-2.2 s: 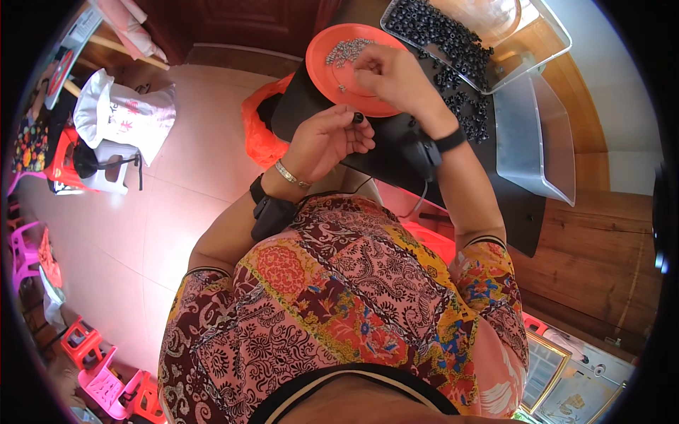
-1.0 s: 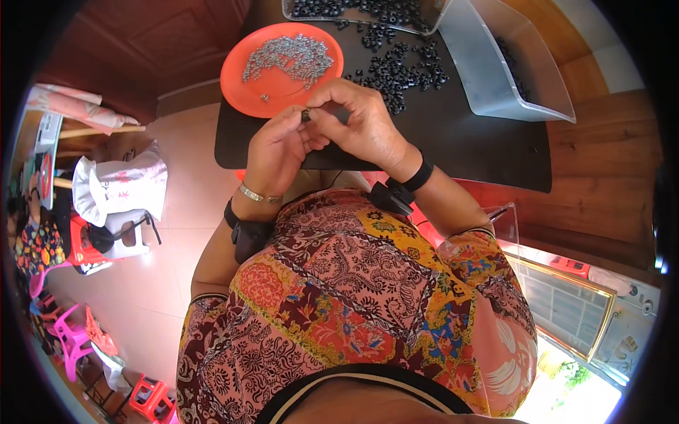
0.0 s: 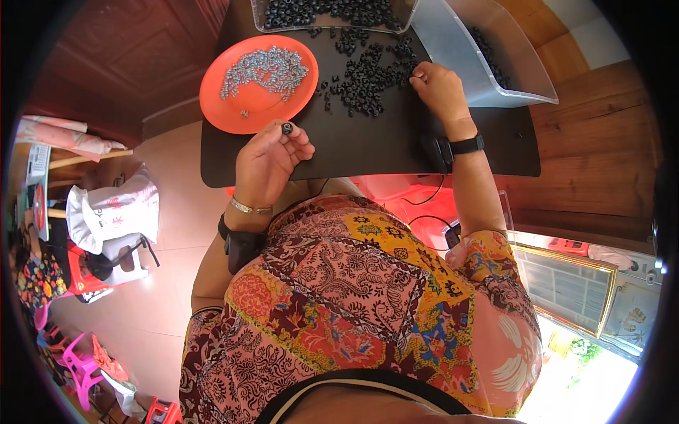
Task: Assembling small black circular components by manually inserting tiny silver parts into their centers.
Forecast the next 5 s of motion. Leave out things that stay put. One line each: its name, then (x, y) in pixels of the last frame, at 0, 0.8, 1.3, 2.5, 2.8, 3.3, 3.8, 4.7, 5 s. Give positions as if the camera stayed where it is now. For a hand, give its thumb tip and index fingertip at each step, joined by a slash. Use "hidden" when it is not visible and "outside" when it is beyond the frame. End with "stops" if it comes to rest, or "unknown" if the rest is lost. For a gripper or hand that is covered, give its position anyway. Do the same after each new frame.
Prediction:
black circular component: (286, 128) (303, 119) (302, 124) (301, 123) (301, 121) (301, 123) (297, 126) hidden hidden
tiny silver part: (286, 127) (303, 118) hidden hidden hidden hidden hidden hidden hidden
small black cap: hidden (306, 108) (300, 118) (300, 118) (300, 117) (300, 119) (297, 124) hidden hidden
left hand: (275, 128)/(291, 132) (286, 117)/(307, 123) (285, 121)/(309, 120) (288, 121)/(301, 125) (288, 119)/(304, 116) (283, 121)/(305, 116) (285, 124)/(306, 117) (282, 126)/(304, 130) (287, 129)/(305, 137)
right hand: (415, 76)/(417, 74) (316, 103)/(302, 101) (310, 115)/(300, 108) (310, 121)/(308, 112) (306, 128)/(308, 113) (304, 135)/(300, 108) (303, 131)/(300, 114) (440, 36)/(440, 22) (420, 67)/(419, 60)

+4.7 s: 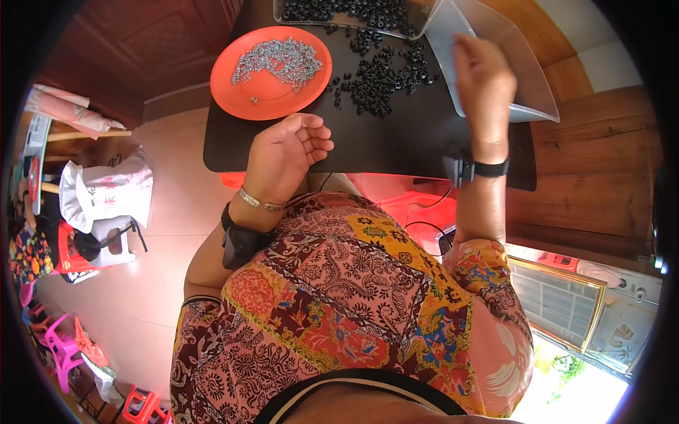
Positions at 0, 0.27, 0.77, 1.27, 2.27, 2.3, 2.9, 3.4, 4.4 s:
black circular component: hidden (429, 74) (377, 82) (313, 118) (271, 119) (272, 119) (273, 115) (274, 112) (293, 109)
tiny silver part: hidden hidden hidden hidden hidden hidden hidden (294, 56) (294, 105)
left hand: (295, 116)/(316, 123) (299, 120)/(317, 130) (302, 113)/(323, 119) (299, 115)/(317, 114) (260, 120)/(275, 121) (261, 121)/(275, 122) unknown
right hand: (459, 48)/(461, 35) (432, 76)/(432, 69) (378, 94)/(377, 61) (314, 129)/(305, 97) (326, 53)/(318, 47) (329, 54)/(321, 49) (308, 70)/(302, 66) (300, 55)/(292, 55) (303, 111)/(296, 104)

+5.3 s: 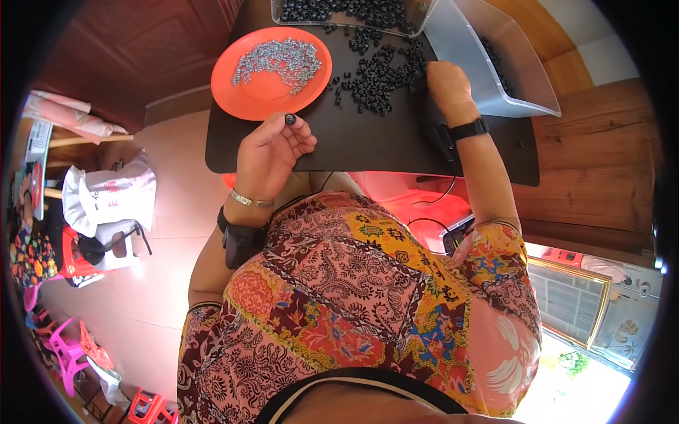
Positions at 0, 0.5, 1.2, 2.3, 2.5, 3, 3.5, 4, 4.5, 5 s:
black circular component: (290, 120) (305, 114) (310, 115) (306, 118) (369, 77) (514, 19) hidden hidden hidden hidden
tiny silver part: (290, 119) (305, 113) hidden hidden hidden hidden hidden hidden hidden hidden
small black cap: hidden (335, 85) (310, 110) (306, 116) (369, 75) (513, 18) hidden hidden hidden hidden
black circular component: hidden hidden hidden hidden hidden hidden (404, 58) (343, 83) (310, 111) (301, 114)
left hand: (280, 116)/(295, 124) (291, 110)/(308, 119) (296, 109)/(315, 108) (296, 115)/(313, 115) (302, 113)/(317, 112) (284, 108)/(306, 106) (287, 118)/(306, 123) (300, 107)/(318, 113) (298, 109)/(320, 105) (287, 115)/(310, 106)
right hand: (435, 75)/(435, 78) (346, 85)/(336, 76) (313, 126)/(310, 103) (312, 126)/(310, 108) (316, 124)/(311, 108) (512, 19)/(521, 4) (407, 64)/(410, 61) (351, 93)/(346, 75) (317, 116)/(308, 103) (304, 126)/(297, 107)

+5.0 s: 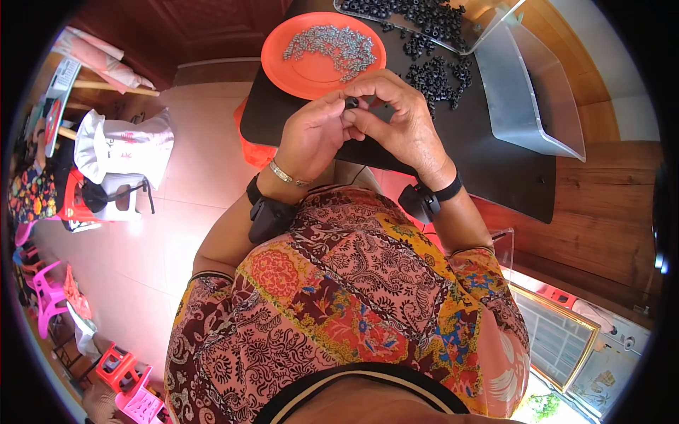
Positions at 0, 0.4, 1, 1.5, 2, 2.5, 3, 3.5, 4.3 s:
black circular component: (351, 103) (350, 104) (308, 98) (312, 99) (313, 99) (312, 99) (311, 99) (310, 98) (340, 84)
tiny silver part: hidden hidden hidden hidden hidden hidden hidden (301, 57) (336, 71)
left hand: (337, 101)/(360, 98) (336, 101)/(359, 101) (294, 97)/(312, 101) (299, 97)/(315, 102) (301, 97)/(316, 102) (299, 97)/(316, 101) (299, 98)/(316, 102) (299, 96)/(314, 100) (326, 80)/(348, 89)
right hand: (353, 115)/(350, 95) (356, 114)/(350, 97) (363, 62)/(357, 52) (345, 59)/(345, 55) (343, 72)/(333, 67) (339, 57)/(332, 50) (307, 68)/(305, 66) (309, 62)/(305, 56) (347, 67)/(341, 62)

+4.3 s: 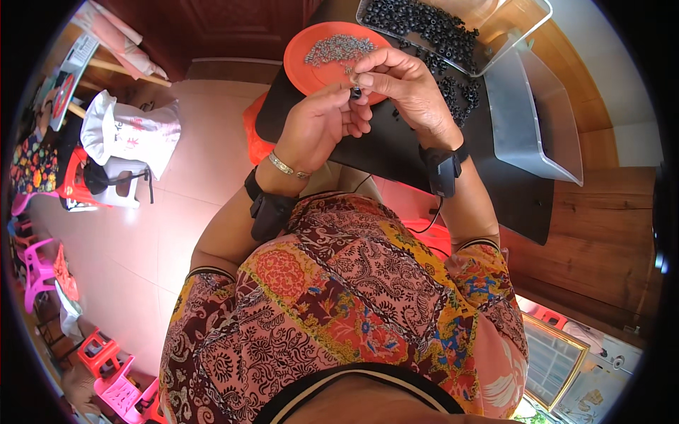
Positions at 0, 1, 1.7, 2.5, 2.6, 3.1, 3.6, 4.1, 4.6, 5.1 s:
black circular component: (355, 93) (343, 101) (341, 106) (347, 106) (349, 105) (352, 101) (350, 102) (353, 107) (350, 112) (499, 65)
tiny silver part: (353, 81) (343, 100) (342, 105) (348, 105) (350, 104) hidden hidden hidden hidden hidden
small black cap: hidden hidden hidden (401, 78) (395, 76) (353, 93) (350, 98) (353, 103) (351, 110) (499, 64)
left hand: (342, 88)/(362, 99) (331, 96)/(350, 101) (331, 101)/(347, 113) (334, 100)/(350, 113) (338, 100)/(353, 111) (336, 97)/(358, 105) (337, 95)/(356, 101) (340, 101)/(358, 104) (340, 108)/(359, 113) (320, 100)/(342, 107)
right hand: (364, 78)/(359, 72) (351, 94)/(343, 88) (421, 63)/(418, 55) (404, 86)/(406, 79) (397, 83)/(397, 78) (358, 103)/(353, 90) (357, 112)/(358, 94) (353, 116)/(362, 99) (353, 119)/(356, 108) (494, 66)/(505, 61)

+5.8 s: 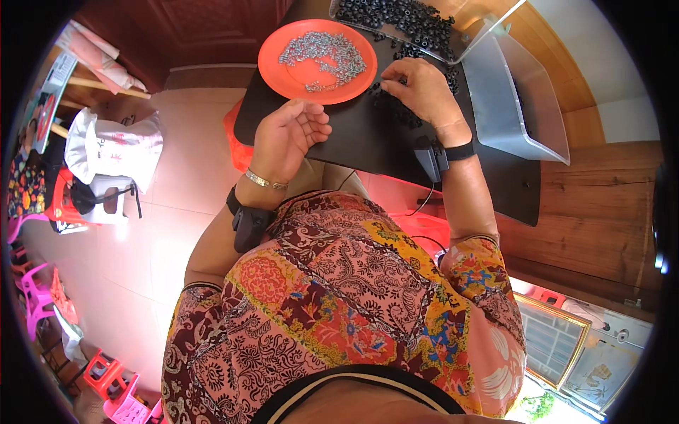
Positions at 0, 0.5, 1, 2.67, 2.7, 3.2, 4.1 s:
black circular component: hidden hidden (416, 74) (332, 95) (332, 95) (323, 97) (280, 88)
left hand: (298, 103)/(316, 109) (299, 103)/(316, 109) (297, 103)/(316, 109) (319, 92)/(341, 89) (319, 93)/(341, 90) (311, 94)/(332, 96) (268, 89)/(285, 92)
right hand: (388, 86)/(390, 75) (409, 87)/(403, 79) (424, 75)/(418, 69) (338, 104)/(325, 82) (338, 105)/(324, 82) (328, 104)/(324, 87) (320, 81)/(317, 77)

